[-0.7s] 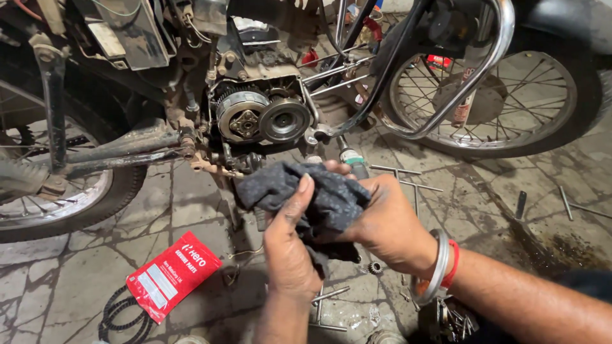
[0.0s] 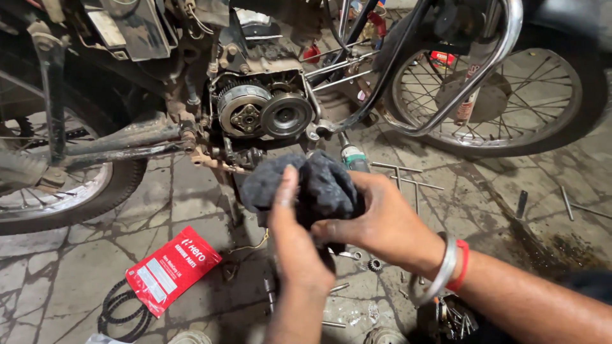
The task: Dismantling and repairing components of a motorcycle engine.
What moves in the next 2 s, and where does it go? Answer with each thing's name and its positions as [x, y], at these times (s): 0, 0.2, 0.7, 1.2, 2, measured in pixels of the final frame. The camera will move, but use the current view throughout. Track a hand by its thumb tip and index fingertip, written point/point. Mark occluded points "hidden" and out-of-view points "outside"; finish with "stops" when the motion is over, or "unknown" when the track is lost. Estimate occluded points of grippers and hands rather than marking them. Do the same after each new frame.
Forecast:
dark grey cloth rag: [306, 191] [305, 187] [313, 198] [298, 193] [257, 177]
bunch of small metal screws: hidden hidden [284, 198] [294, 204] [299, 234]
left hand: [290, 176]/[302, 169] [265, 181]/[283, 164] [219, 194]/[245, 150] [229, 193]/[254, 158] [247, 185]/[262, 170]
right hand: [326, 220]/[316, 196] [331, 189]/[321, 179] [372, 188]/[359, 180] [350, 169]/[363, 144] [322, 205]/[298, 181]

